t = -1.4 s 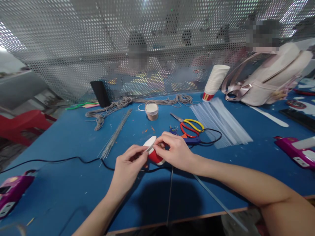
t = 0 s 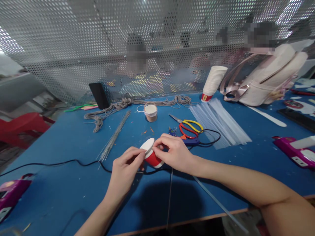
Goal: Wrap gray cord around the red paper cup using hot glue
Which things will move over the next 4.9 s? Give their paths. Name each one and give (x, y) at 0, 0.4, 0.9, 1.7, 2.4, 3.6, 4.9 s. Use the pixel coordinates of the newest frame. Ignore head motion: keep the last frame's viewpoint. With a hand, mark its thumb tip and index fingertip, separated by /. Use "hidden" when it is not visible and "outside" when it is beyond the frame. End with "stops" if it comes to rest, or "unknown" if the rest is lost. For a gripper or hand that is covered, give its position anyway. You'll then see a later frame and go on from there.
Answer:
red paper cup: (152, 154) (152, 154) (152, 154) (152, 155) (151, 152) (155, 144) (155, 148)
gray cord: (171, 182) (171, 181) (171, 181) (172, 181) (171, 181) (172, 174) (172, 176)
left hand: (146, 153)/(148, 158) (146, 153)/(148, 160) (145, 153)/(148, 157) (144, 154)/(147, 158) (139, 149)/(143, 151) (149, 140)/(153, 140) (151, 144)/(152, 146)
right hand: (155, 148)/(155, 152) (155, 147)/(155, 152) (156, 147)/(155, 151) (155, 147)/(153, 146) (156, 147)/(152, 149) (156, 141)/(156, 143) (156, 141)/(157, 146)

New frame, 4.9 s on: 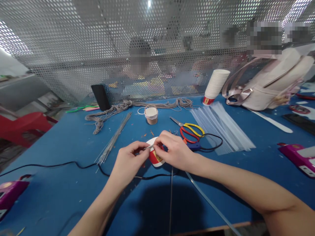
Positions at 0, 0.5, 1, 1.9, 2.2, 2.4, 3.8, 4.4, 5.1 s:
red paper cup: (155, 153) (154, 152) (151, 143) (155, 143) (155, 143) (156, 143) (160, 142) stops
gray cord: (172, 183) (172, 183) (169, 187) (151, 178) (151, 177) (151, 176) (157, 177) stops
blue hot glue gun: (193, 147) (193, 147) (193, 147) (177, 145) (191, 128) (199, 132) (181, 167) stops
left hand: (150, 149)/(152, 150) (149, 149)/(149, 151) (146, 147)/(146, 148) (144, 143)/(145, 143) (143, 143)/(146, 145) (144, 144)/(147, 145) (154, 150)/(155, 150) stops
right hand: (156, 145)/(157, 151) (154, 147)/(157, 152) (152, 160)/(151, 163) (184, 149)/(177, 142) (193, 139)/(188, 126) (189, 143)/(184, 138) (178, 173)/(177, 167) (179, 173)/(179, 170) (180, 173)/(179, 170)

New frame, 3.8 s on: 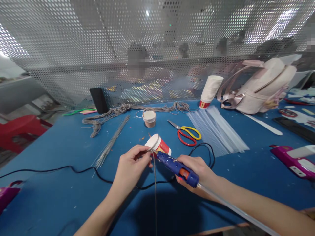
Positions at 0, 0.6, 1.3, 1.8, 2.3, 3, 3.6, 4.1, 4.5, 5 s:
blue hot glue gun: (179, 169) (178, 171) (178, 171) (182, 167) (183, 168) (185, 164) (187, 162) (187, 162) (186, 163) (190, 155)
right hand: (176, 175)/(175, 170) (177, 175)/(177, 172) (178, 175)/(177, 172) (179, 172)/(179, 170) (179, 173)/(180, 170) (181, 169)/(183, 169) (182, 167)/(187, 171) (183, 167)/(188, 171) (183, 168)/(186, 171) (184, 161)/(190, 166)

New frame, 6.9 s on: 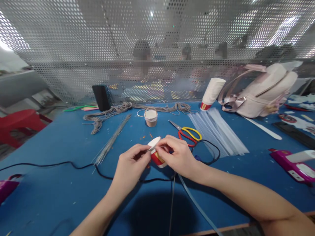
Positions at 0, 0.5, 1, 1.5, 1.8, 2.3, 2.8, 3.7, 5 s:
gray cord: (174, 185) (174, 184) (174, 183) (175, 183) (175, 182) (176, 181) (176, 181) (179, 180) (180, 180)
left hand: (152, 151)/(155, 152) (151, 152)/(153, 153) (150, 153)/(153, 152) (150, 152)/(153, 154) (150, 152)/(152, 155) (149, 152)/(152, 155) (148, 152)/(151, 155) (147, 152)/(150, 157) (145, 151)/(148, 158)
right hand: (159, 148)/(156, 151) (160, 148)/(158, 152) (161, 148)/(158, 151) (161, 147)/(158, 150) (161, 147)/(159, 149) (161, 146)/(159, 149) (161, 145)/(160, 149) (161, 143)/(160, 146) (162, 143)/(155, 144)

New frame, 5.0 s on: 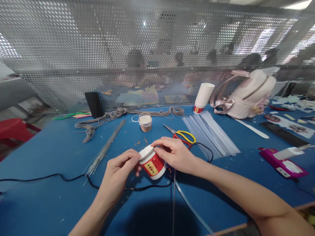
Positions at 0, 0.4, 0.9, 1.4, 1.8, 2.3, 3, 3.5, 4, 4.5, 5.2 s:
red paper cup: (152, 163) (151, 162) (146, 151) (146, 152) (146, 160) (147, 162) (146, 164) (145, 164) (145, 164) (146, 168) (146, 168)
gray cord: (174, 186) (174, 187) (172, 190) (171, 193) stops
left hand: (139, 157)/(143, 165) (140, 155)/(146, 161) (146, 157)/(152, 155) (146, 158)/(149, 158) (142, 155)/(145, 155) (143, 156)/(144, 157) (142, 161)/(143, 157) (142, 160)/(143, 162) (141, 160)/(142, 161) (139, 159)/(143, 161) (140, 158)/(143, 167)
right hand: (156, 149)/(149, 150) (154, 155)/(152, 157) (152, 157)/(149, 158) (150, 157)/(148, 157) (148, 156)/(145, 154) (150, 154)/(149, 155) (149, 156)/(147, 157) (149, 155)/(148, 157) (150, 156)/(148, 157) (149, 156)/(148, 158) (149, 158)/(143, 157)

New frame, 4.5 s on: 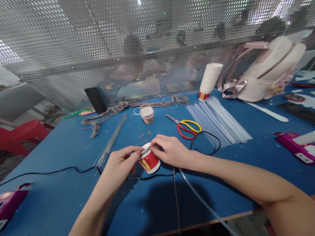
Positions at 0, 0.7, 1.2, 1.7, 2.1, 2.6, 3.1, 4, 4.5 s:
red paper cup: (149, 159) (149, 160) (146, 157) (146, 157) (146, 157) (144, 155) (146, 155) (150, 149) (152, 151)
gray cord: (175, 183) (175, 184) (174, 179) (167, 178) (169, 178) (167, 181) (167, 183) (164, 179) (164, 180)
left hand: (141, 151)/(146, 152) (142, 150)/(146, 159) (131, 151)/(141, 149) (137, 155)/(142, 149) (132, 155)/(141, 151) (139, 152)/(147, 147) (142, 152)/(145, 158) (144, 149)/(146, 151) (147, 150)/(146, 153)

